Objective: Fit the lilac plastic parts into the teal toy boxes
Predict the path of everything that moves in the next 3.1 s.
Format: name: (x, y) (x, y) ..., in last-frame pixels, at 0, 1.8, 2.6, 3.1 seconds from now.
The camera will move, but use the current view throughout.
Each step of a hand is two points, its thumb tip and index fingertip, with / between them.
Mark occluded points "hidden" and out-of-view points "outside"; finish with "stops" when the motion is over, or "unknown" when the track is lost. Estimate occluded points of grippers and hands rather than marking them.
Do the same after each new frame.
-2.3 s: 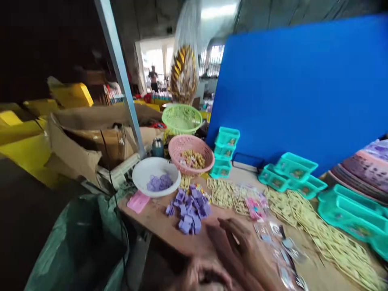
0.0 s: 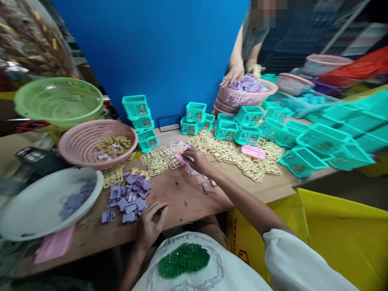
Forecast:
pink basket of tan parts: (98, 143) (98, 143) (54, 148) outside
left hand: (165, 208)/(169, 208) (119, 277)/(124, 267) (4, 185)/(39, 172) outside
right hand: (181, 157)/(180, 158) (164, 112)/(167, 116) (90, 168)/(98, 174) unknown

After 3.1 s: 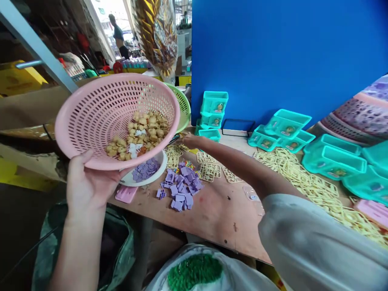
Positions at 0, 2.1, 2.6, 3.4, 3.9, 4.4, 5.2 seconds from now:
pink basket of tan parts: (118, 121) hidden hidden (86, 104) (141, 88) (113, 67) (167, 123)
green plastic basket: (182, 107) (182, 107) (182, 107) (182, 107) (176, 118) (166, 113) (274, 142)
bunch of cream plastic frames: (173, 156) hidden hidden (211, 171) (208, 174) stops

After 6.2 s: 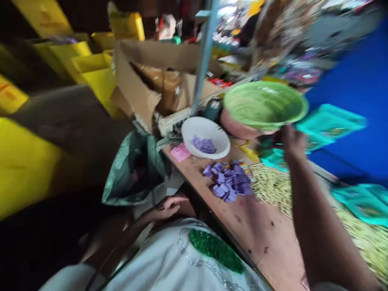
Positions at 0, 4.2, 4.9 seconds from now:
stack of pink plastic panels: hidden (155, 159) outside
left hand: (179, 209)/(186, 206) (175, 186)/(170, 147) outside
right hand: (281, 119)/(276, 136) (254, 215)/(255, 156) outside

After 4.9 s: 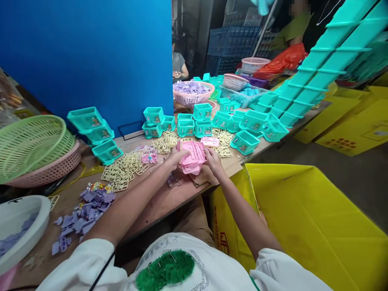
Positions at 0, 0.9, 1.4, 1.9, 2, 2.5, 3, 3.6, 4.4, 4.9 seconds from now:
teal toy box: (186, 129) (186, 129) (176, 128) (135, 205) (134, 206) stops
lilac plastic part: hidden hidden hidden hidden hidden (102, 195) (95, 196) (100, 194) (122, 203) (122, 203)
left hand: (195, 154)/(190, 148) (105, 181)/(102, 168) (44, 232)/(43, 225) (69, 233)/(70, 225) (61, 238)/(61, 229) (76, 218)/(77, 208) (92, 199)/(96, 196) (101, 199)/(107, 198) (133, 218)/(126, 194) (126, 209)/(125, 199)
right hand: (203, 146)/(200, 152) (201, 125)/(197, 125) (177, 124)/(179, 129) (131, 195)/(137, 197) (128, 193)/(131, 194) (107, 195)/(109, 197) (93, 192)/(104, 187) (107, 203)/(96, 186) (120, 204)/(118, 206) (119, 207)/(119, 208)

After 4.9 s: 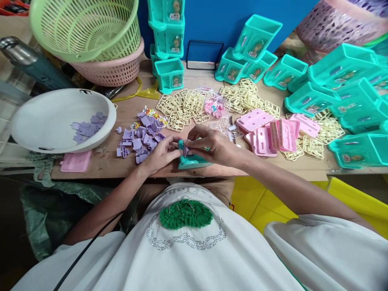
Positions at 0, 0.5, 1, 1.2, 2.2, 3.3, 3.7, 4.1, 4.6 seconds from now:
teal toy box: (193, 156) (194, 156) (193, 155) (196, 154) (193, 152) (196, 152) (195, 152) (197, 144) (205, 148)
lilac plastic part: (188, 149) (190, 149) (189, 147) (190, 149) (187, 149) (188, 146) (189, 148) (193, 144) (200, 152)
left hand: (186, 155)/(184, 143) (190, 159)/(192, 147) (188, 161)/(194, 147) (188, 159)/(193, 147) (190, 164)/(187, 142) (188, 169)/(189, 142) (188, 168)/(188, 142) (197, 160)/(187, 144) (194, 153)/(196, 153)
right hand: (188, 153)/(181, 151) (192, 155)/(182, 151) (190, 156)/(181, 154) (189, 153)/(182, 144) (186, 150)/(180, 145) (199, 148)/(183, 138) (195, 154)/(185, 139) (201, 145)/(193, 135) (204, 158)/(203, 149)

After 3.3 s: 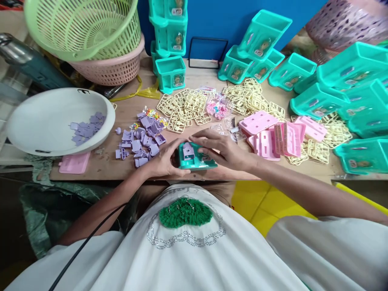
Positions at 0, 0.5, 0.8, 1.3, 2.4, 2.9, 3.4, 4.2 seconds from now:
teal toy box: (197, 155) (196, 155) (198, 147) (206, 151) (209, 149) (210, 149) (205, 149) (196, 153)
lilac plastic part: (189, 150) (190, 151) (193, 148) (201, 155) (203, 156) (206, 157) (209, 160) (204, 171)
left hand: (188, 172)/(189, 144) (189, 171)/(189, 144) (197, 163)/(187, 147) (195, 157)/(197, 156) (202, 158)/(196, 152) (203, 155)/(198, 155) (207, 167)/(195, 151) (197, 170)/(200, 176)
right hand: (199, 152)/(183, 142) (195, 159)/(185, 142) (202, 149)/(193, 139) (205, 163)/(204, 153) (207, 164)/(211, 148) (208, 164)/(203, 154) (208, 167)/(210, 153) (202, 176)/(201, 165)

